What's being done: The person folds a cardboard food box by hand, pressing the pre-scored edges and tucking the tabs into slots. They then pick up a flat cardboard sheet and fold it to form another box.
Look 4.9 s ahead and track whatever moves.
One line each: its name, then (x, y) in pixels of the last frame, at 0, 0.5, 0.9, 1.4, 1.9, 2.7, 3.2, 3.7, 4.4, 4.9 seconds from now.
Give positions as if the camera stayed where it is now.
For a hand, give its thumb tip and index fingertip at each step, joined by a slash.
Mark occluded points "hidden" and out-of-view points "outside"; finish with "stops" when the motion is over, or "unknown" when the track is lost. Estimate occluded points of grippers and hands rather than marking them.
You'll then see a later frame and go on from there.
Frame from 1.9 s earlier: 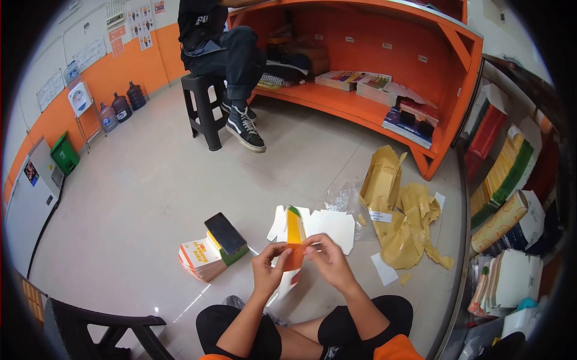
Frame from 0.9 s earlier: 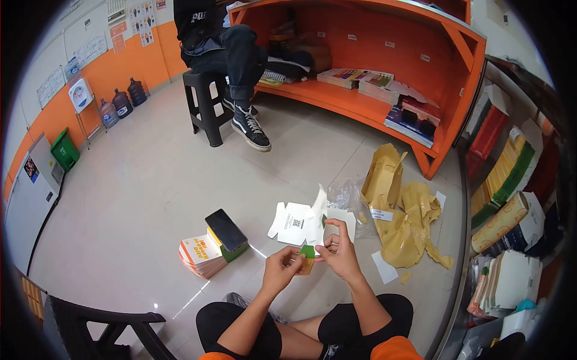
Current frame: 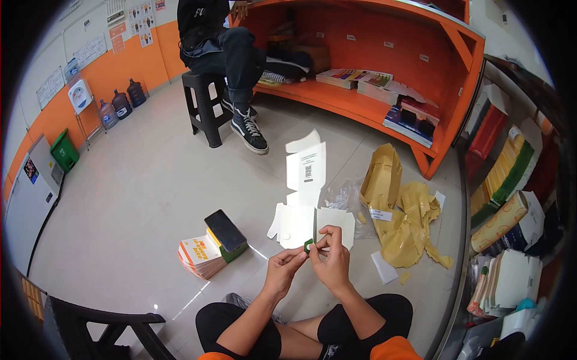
printed cardboard food box: (304, 196) (273, 193) (308, 192) (301, 197) (276, 249) (268, 247) (278, 262) (275, 262) (267, 260) (266, 247)
left hand: (303, 255)/(306, 248) (301, 254)/(298, 243) (296, 251)/(294, 239) (289, 246)/(290, 242) (298, 266)/(304, 262) (290, 254)/(285, 247) (296, 263)/(288, 247) (291, 260)/(281, 246) (293, 258)/(288, 245) (290, 254)/(288, 243)
right hand: (312, 245)/(321, 233) (306, 249)/(309, 241) (307, 249)/(304, 245) (313, 243)/(315, 233) (305, 254)/(312, 239) (307, 249)/(312, 245) (310, 248)/(312, 246) (307, 252)/(310, 250) (307, 249)/(307, 244) (302, 255)/(297, 241)

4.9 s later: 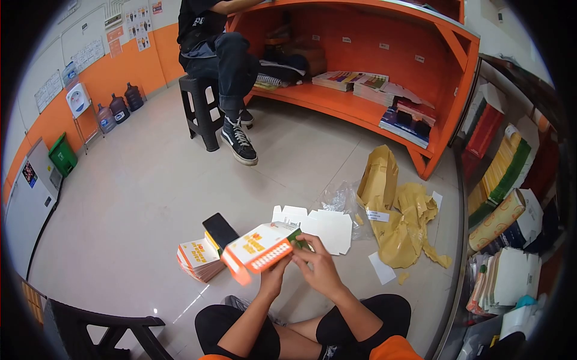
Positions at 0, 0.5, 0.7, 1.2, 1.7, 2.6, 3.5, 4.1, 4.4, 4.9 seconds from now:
printed cardboard food box: (263, 248) (284, 225) (317, 247) (309, 252) (277, 255) (281, 259) (281, 256) (274, 240) (274, 241) (272, 244)
left hand: (287, 255)/(285, 245) (296, 269)/(296, 259) (296, 265)/(302, 258) (276, 252)/(289, 246) (306, 272)/(296, 255) (297, 257)/(298, 253) (298, 254)/(299, 249) (292, 252)/(287, 249) stops
right hand: (299, 256)/(293, 242) (334, 227)/(328, 220) (351, 216)/(335, 215) (332, 241)/(337, 240) (303, 255)/(308, 257) (305, 251)/(307, 250) (301, 247)/(305, 248) (297, 251)/(300, 249) stops

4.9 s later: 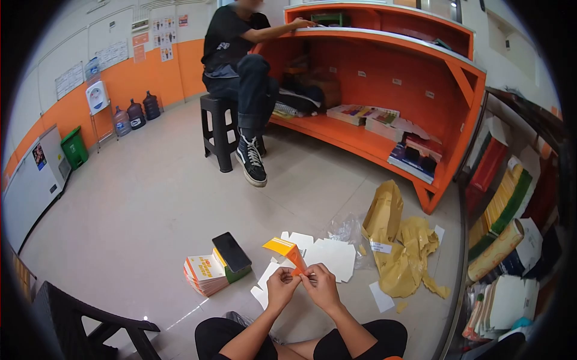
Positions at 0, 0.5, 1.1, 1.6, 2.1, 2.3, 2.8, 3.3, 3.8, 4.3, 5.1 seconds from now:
printed cardboard food box: (280, 265) (280, 267) (283, 267) (279, 265) (283, 269) (283, 270) (284, 270) (287, 262) (284, 273) (282, 271) (300, 253)
left hand: (299, 275)/(294, 273) (298, 276)/(292, 273) (299, 277)/(295, 274) (299, 277)/(293, 275) (305, 276)/(305, 270) (302, 276)/(302, 270) (305, 275)/(303, 268) (294, 271)/(294, 264) (256, 257)/(268, 253) (262, 260)/(278, 252) (288, 267)/(296, 265)
right hand: (303, 275)/(306, 273) (301, 277)/(305, 275) (303, 278)/(307, 276) (301, 277)/(305, 276) (308, 270)/(311, 270) (308, 272)/(310, 270) (308, 270)/(311, 268) (302, 277)/(299, 272) (309, 295)/(307, 257) (301, 287)/(302, 276) (311, 266)/(311, 258)

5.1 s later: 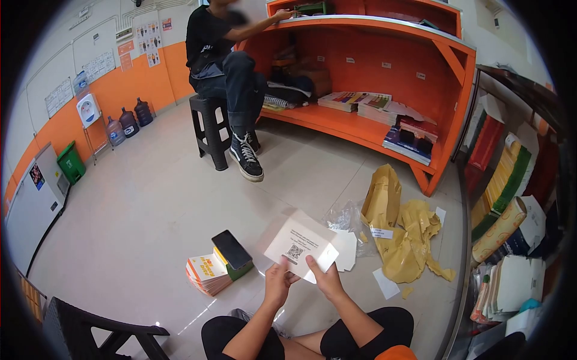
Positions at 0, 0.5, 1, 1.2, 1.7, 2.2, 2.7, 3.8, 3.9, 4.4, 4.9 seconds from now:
printed cardboard food box: (298, 245) (306, 272) (304, 278) (305, 285) (304, 288) (312, 297) (311, 292) (301, 286) (301, 290) (302, 295) (301, 280)
left hand: (287, 260)/(294, 257) (250, 248)/(271, 252) (289, 262)/(287, 258) (288, 262)/(289, 255) (269, 256)/(273, 244) (287, 264)/(282, 251) (293, 265)/(283, 256) (291, 268)/(290, 263) (291, 269)/(291, 264) (294, 267)/(291, 269) (275, 255)/(268, 254)
right hand: (308, 258)/(308, 250) (323, 253)/(322, 241) (326, 249)/(318, 241) (311, 258)/(312, 243) (316, 252)/(318, 234) (314, 258)/(313, 246) (320, 259)/(324, 247) (314, 265)/(315, 258) (312, 270)/(312, 261) (311, 266)/(312, 262) (316, 254)/(320, 250)

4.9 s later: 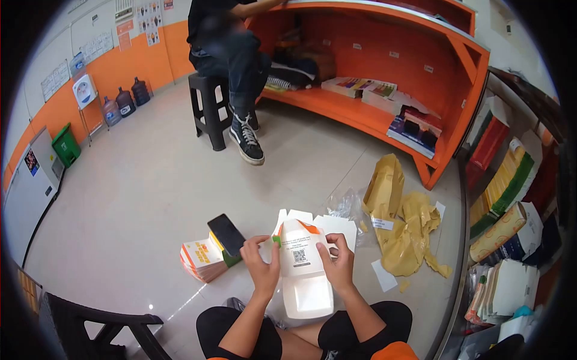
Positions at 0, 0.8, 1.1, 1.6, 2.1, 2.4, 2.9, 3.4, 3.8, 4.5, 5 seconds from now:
printed cardboard food box: (304, 272) (284, 263) (285, 257) (273, 249) (270, 251) (293, 236) (293, 248) (266, 241) (265, 238) (267, 239) (271, 234)
left hand: (276, 245)/(269, 243) (298, 254)/(297, 247) (300, 257)/(300, 251) (299, 254)/(298, 246) (301, 263)/(302, 255) (297, 274)/(300, 274) (303, 277)/(306, 277) (309, 260)/(310, 255) (307, 259)/(308, 253) (300, 258)/(303, 253) (288, 252)/(291, 253)
right hand: (320, 244)/(325, 241) (308, 250)/(308, 249) (308, 252)/(309, 250) (307, 254)/(306, 252) (311, 252)/(315, 243) (326, 247)/(328, 231) (326, 246)/(330, 244) (314, 253)/(317, 252) (313, 252)/(315, 253) (305, 260)/(304, 255) (308, 258)/(310, 245)

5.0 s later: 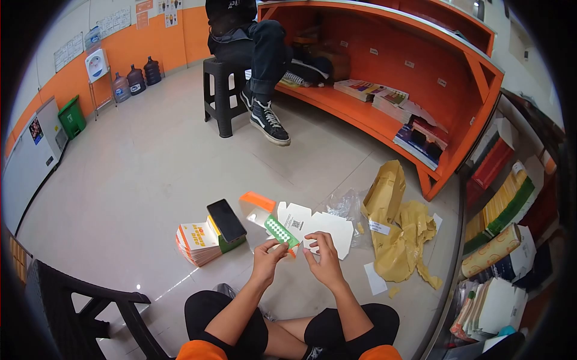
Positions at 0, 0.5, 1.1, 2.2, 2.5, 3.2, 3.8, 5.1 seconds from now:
printed cardboard food box: (270, 223) (276, 226) (306, 281) (295, 259) (289, 233) (232, 237) (226, 228) (206, 225)
black smartphone: (226, 220) (226, 220) (226, 220) (226, 220) (226, 220) (226, 220) (226, 220) (239, 194)
left hand: (285, 243)/(288, 244) (282, 240)/(286, 239) (293, 250)/(294, 247) (286, 236)/(283, 248) (283, 245)/(276, 251) (199, 235)/(198, 222) (201, 250)/(191, 226) (187, 231)/(181, 225)
right hand: (305, 251)/(308, 238) (296, 257)/(300, 237) (310, 250)/(316, 249) (310, 242)/(313, 250) (300, 255)/(310, 244) (318, 262)/(296, 229) (243, 237)/(285, 219) (230, 213)/(249, 192)

